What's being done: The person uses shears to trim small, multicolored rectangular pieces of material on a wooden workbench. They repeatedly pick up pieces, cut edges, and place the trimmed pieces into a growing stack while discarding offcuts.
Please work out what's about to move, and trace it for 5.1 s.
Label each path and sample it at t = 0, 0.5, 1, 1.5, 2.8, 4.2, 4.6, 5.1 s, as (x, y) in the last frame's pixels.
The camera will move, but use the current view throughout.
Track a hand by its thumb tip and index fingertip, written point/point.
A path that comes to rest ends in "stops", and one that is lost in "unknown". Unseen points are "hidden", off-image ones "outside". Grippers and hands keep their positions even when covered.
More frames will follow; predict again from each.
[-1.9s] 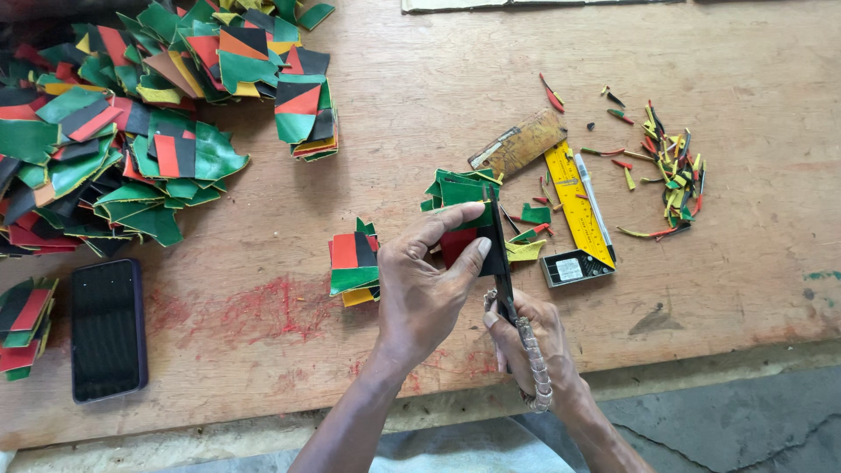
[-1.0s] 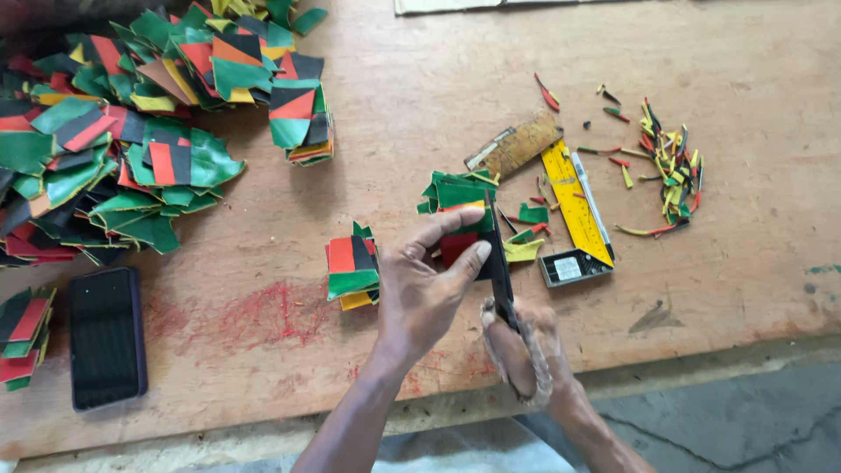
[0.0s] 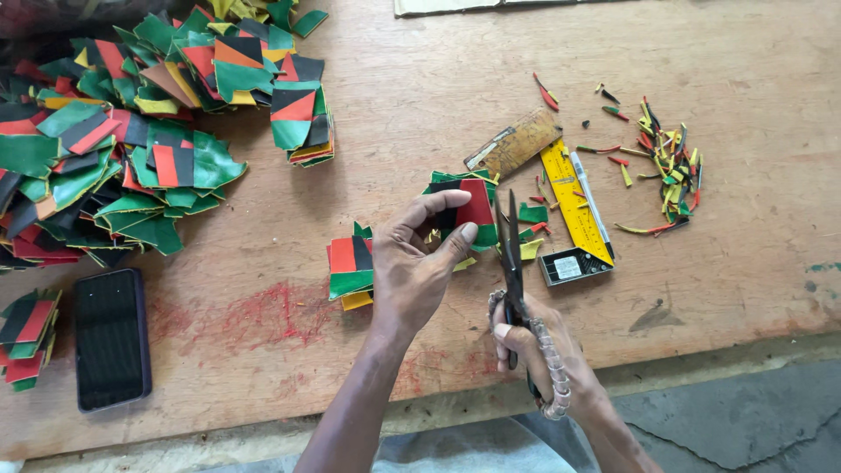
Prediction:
black shears with wrapped handles: (518, 302) (507, 302) (505, 300) (506, 298) (509, 293) (515, 294) (534, 287) (532, 284)
black, red and green piece: (465, 213) (461, 206) (459, 204) (463, 202) (467, 211) (488, 227) (429, 248) (345, 268)
left hand: (477, 227)/(466, 197) (476, 220)/(462, 183) (476, 217)/(462, 180) (478, 216)/(464, 180) (488, 233)/(475, 189) (502, 249)/(493, 203) (441, 247)/(434, 210) (356, 270)/(342, 236)
right hand: (503, 327)/(502, 332) (486, 318)/(489, 320) (486, 313)/(490, 320) (489, 314)/(494, 323) (489, 308)/(490, 313) (493, 297)/(499, 319) (510, 299)/(508, 318) (509, 300)/(514, 321)

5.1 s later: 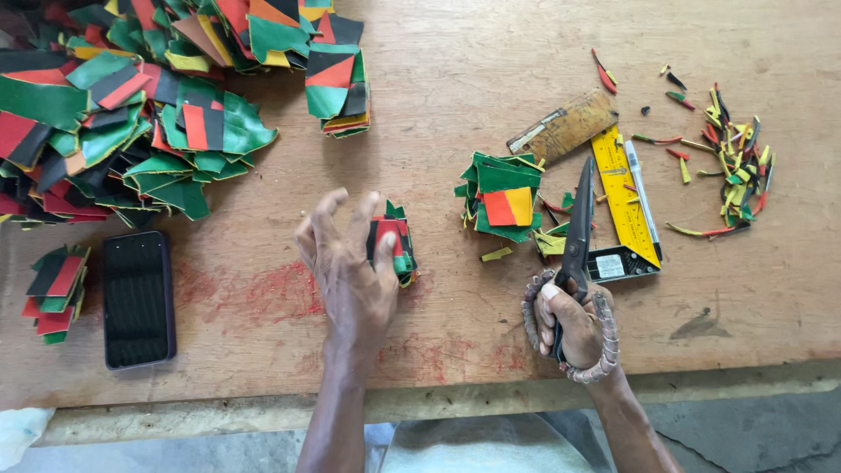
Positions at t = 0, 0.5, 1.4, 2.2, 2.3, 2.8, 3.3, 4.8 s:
black shears with wrapped handles: (573, 273) (571, 274) (547, 282) stops
yellow, red and green piece: (507, 208) (507, 208) (518, 183) (517, 183) (517, 182) (519, 183) (523, 185) (525, 212)
left hand: (392, 242)/(381, 206) (506, 224)/(492, 159) (530, 196)/(530, 165) (530, 193)/(531, 156) (532, 192)/(529, 154) (533, 194)/(532, 153) (538, 197)/(535, 155) (542, 230)/(541, 187)
right hand: (547, 287)/(550, 310) (545, 287)/(548, 310) (524, 307)/(524, 307) (517, 290)/(521, 297) (519, 291)/(524, 298) (524, 295)/(524, 303) (524, 295)/(525, 314) (523, 293)/(524, 306)

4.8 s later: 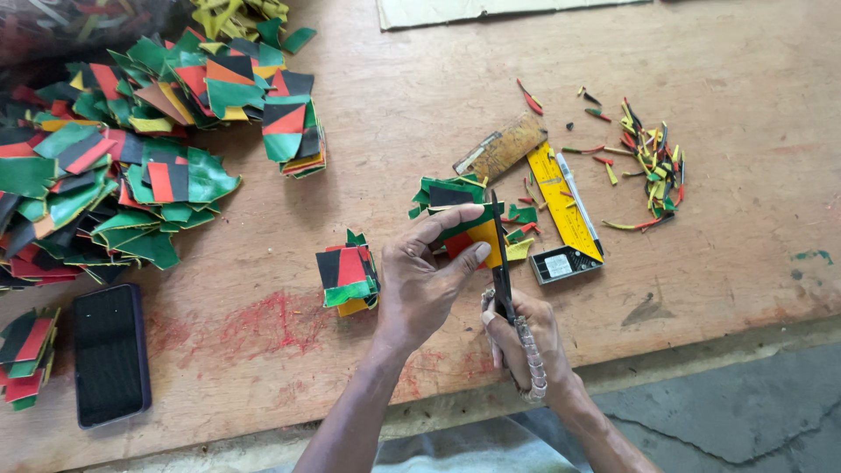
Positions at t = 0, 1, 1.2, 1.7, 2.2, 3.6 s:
yellow, red and green piece: (469, 236) (452, 227) (448, 220) (438, 207) (439, 202) (442, 199)
left hand: (487, 251)/(480, 212) (454, 238)/(422, 215) (451, 224)/(447, 199) (458, 226)/(442, 189) (456, 217)/(443, 178) (462, 218)/(450, 176)
right hand: (484, 312)/(487, 324) (493, 311)/(503, 330) (494, 319)/(500, 330) (481, 328)/(487, 334) (477, 319)/(482, 324) (479, 317)/(484, 324)

